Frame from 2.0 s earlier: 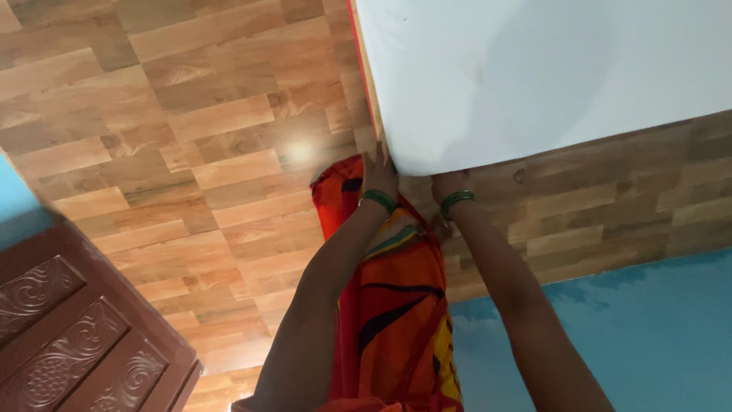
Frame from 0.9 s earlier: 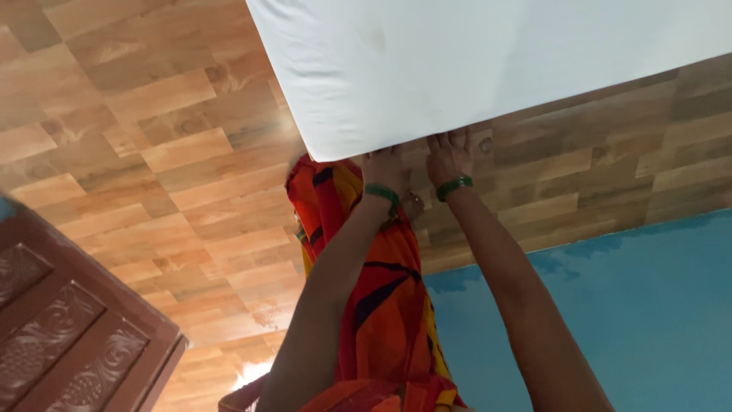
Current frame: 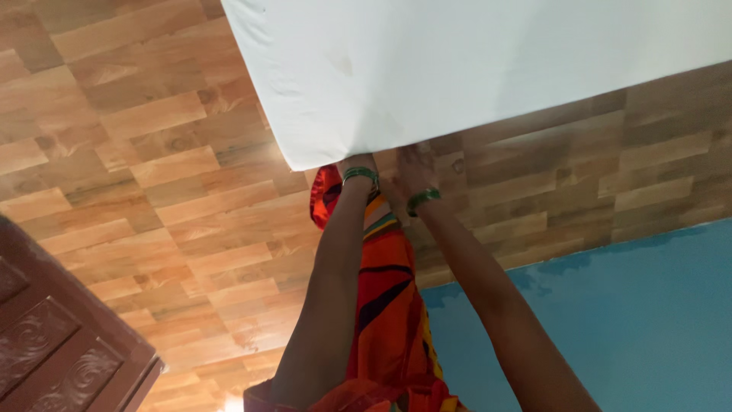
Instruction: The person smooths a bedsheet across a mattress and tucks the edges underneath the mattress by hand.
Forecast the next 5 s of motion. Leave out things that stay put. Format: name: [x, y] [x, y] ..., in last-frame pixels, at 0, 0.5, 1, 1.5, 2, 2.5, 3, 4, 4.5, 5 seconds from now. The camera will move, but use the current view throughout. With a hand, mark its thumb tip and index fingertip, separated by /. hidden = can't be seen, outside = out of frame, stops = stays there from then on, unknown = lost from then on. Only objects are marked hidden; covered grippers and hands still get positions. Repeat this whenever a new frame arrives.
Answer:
white bedsheet: [452, 64] [454, 62] [461, 69] [487, 62] [502, 58] [524, 50] [528, 43] [568, 31] stops
left hand: [367, 156]/[363, 154] [365, 162]/[359, 159] [370, 160]/[361, 152] [388, 151]/[365, 139] [488, 156]/[488, 127] [497, 151]/[486, 139] [485, 148]/[479, 144] [484, 126]/[475, 130] [487, 128]/[481, 128] [492, 130]/[478, 123]
right hand: [390, 180]/[398, 151] [433, 167]/[435, 139] [429, 155]/[433, 152] [441, 155]/[440, 125] [500, 144]/[512, 114] [518, 145]/[510, 122] [510, 148]/[508, 126] [556, 128]/[555, 93] [555, 117]/[553, 88] [594, 82]/[600, 43]

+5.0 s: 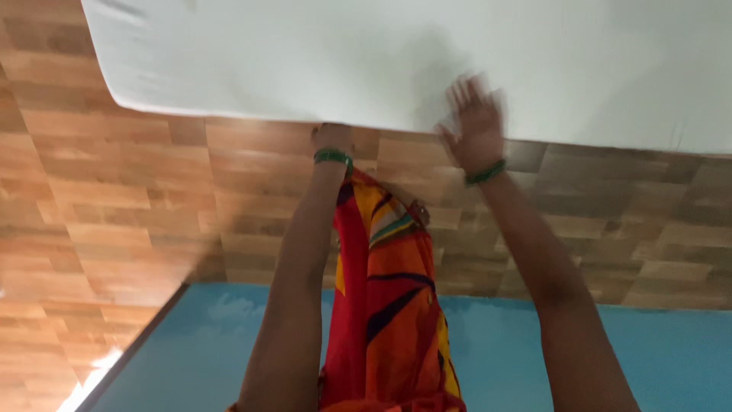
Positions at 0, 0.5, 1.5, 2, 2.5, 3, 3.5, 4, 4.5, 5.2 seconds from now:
white bedsheet: [429, 66] [420, 75] [445, 63] [500, 54] [570, 26] [574, 41] [629, 77] [602, 85] [618, 93] [588, 90]
left hand: [349, 145]/[342, 134] [351, 145]/[341, 140] [511, 120]/[521, 72] [515, 137]/[514, 85] [530, 152]/[538, 103] [627, 102]/[595, 65] [605, 89]/[594, 54] [589, 97]/[582, 63] [587, 93]/[578, 59] [579, 209]/[568, 197]
right hand: [439, 128]/[452, 89] [438, 165]/[444, 128] [491, 159]/[511, 119] [668, 82]/[724, 56] [674, 98]/[723, 72] [658, 106]/[707, 81] [664, 187]/[672, 178] [642, 168]/[643, 163] [680, 200]/[672, 188] outside

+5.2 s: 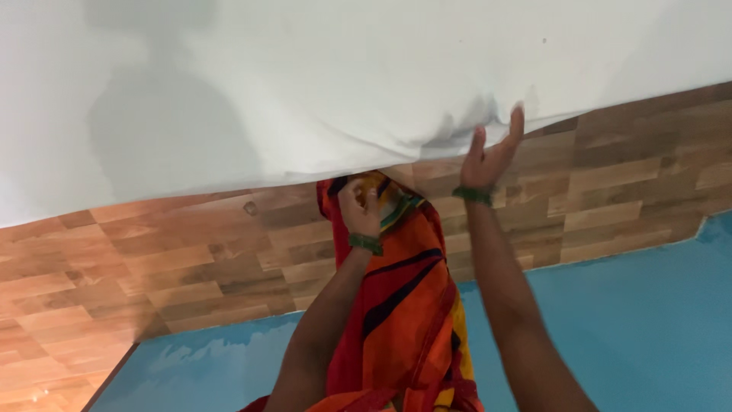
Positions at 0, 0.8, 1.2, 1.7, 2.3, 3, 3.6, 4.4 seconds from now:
white bedsheet: [326, 85] [357, 92] [345, 93] [351, 84] [340, 81] [332, 80] [366, 78] [365, 68]
left hand: [371, 191]/[360, 182] [339, 164]/[346, 154] [331, 171]/[339, 155] [287, 161]/[297, 160] [245, 158]/[261, 172] [282, 154]/[295, 156] [380, 159]/[369, 146] [413, 137]/[420, 122]
right hand: [481, 129]/[517, 115] [358, 144]/[351, 99] [345, 121]/[344, 75] [346, 157]/[332, 148] [324, 153]/[314, 116] [381, 144]/[375, 130] [437, 151]/[442, 132] [514, 110]/[512, 110]

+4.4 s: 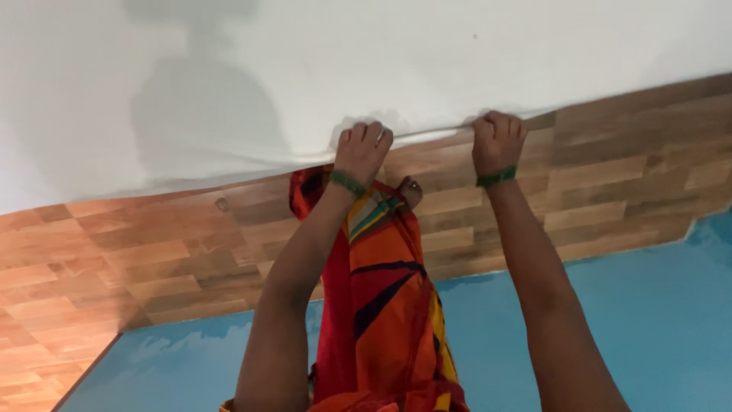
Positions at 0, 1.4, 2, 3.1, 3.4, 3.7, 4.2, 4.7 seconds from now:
white bedsheet: [326, 78] [349, 69] [329, 66] [342, 45] [354, 40] [373, 40] [371, 48] [372, 51]
left hand: [377, 149]/[384, 134] [435, 149]/[433, 137] [424, 172]/[441, 140] [381, 166]/[390, 141] [387, 157]/[392, 134] [393, 156]/[395, 132] [419, 153]/[422, 127] [367, 171]/[374, 139]
right hand: [479, 123]/[477, 124] [482, 149]/[484, 133] [453, 145]/[475, 110] [430, 149]/[444, 144] [434, 146]/[444, 141] [405, 167]/[411, 131] [458, 147]/[438, 122] [455, 137]/[450, 111]

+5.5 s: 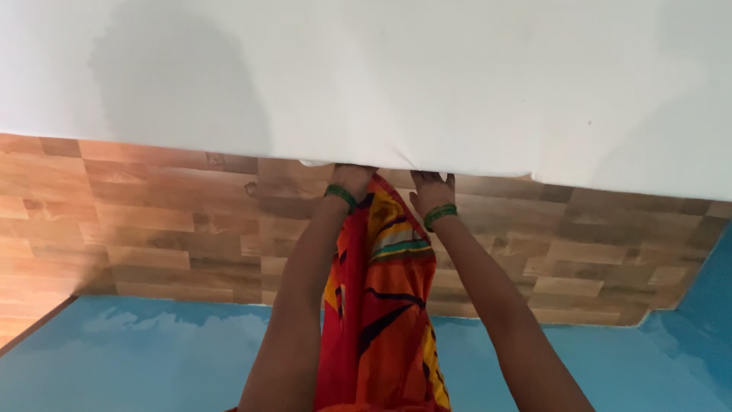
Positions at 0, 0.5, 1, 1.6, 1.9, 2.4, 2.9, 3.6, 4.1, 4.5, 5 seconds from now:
white bedsheet: [383, 85] [378, 74] [357, 62] [349, 56] [337, 48] [299, 51] [289, 39] [266, 17] outside outside outside
left hand: [363, 176]/[376, 159] [371, 173]/[380, 152] [311, 176]/[313, 145] [304, 170]/[311, 133] [285, 175]/[304, 145] [280, 172]/[276, 156] [296, 214]/[299, 198] [251, 47]/[258, 37] [243, 47]/[252, 37] [233, 59]/[243, 50] [234, 53]/[239, 40]
right hand: [412, 195]/[415, 166] [404, 169]/[410, 169] [406, 171]/[411, 169] [390, 196]/[406, 170] [359, 104]/[367, 63] [278, 88]/[280, 38] [307, 84]/[331, 46] [316, 91]/[342, 55] [308, 89]/[333, 54] outside outside

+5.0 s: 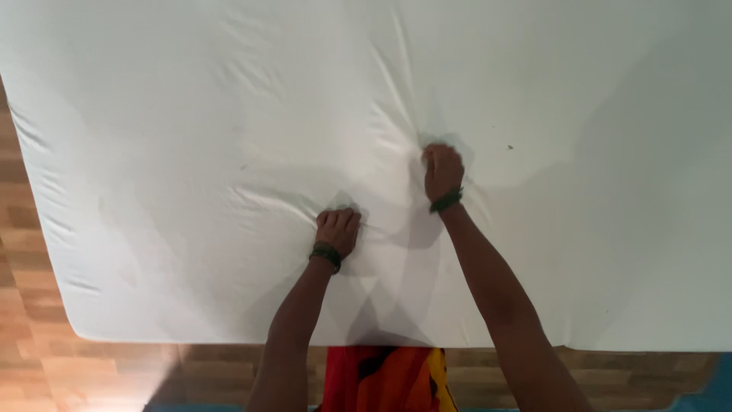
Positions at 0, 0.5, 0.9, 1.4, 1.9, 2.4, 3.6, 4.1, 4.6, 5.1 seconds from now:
white bedsheet: [383, 172] [380, 177] [378, 177] [375, 181] [374, 178] [380, 171] [410, 192] [407, 193] [389, 193] [364, 194]
left hand: [354, 229]/[356, 218] [378, 155]/[387, 145] [332, 188]/[331, 174] [315, 180]/[325, 170] [314, 173]/[320, 165] [321, 173]/[318, 163] [330, 243]/[337, 235] [331, 248]/[335, 241] [290, 249]/[302, 234] [290, 244]/[295, 237]
right hand: [432, 154]/[428, 154] [430, 190]/[433, 190] [427, 188]/[435, 168] [378, 157]/[393, 121] [380, 220]/[381, 214] [386, 245]/[395, 233] [431, 254]/[427, 251] [425, 272]/[423, 273] [386, 280]/[387, 275] [337, 262]/[338, 263]

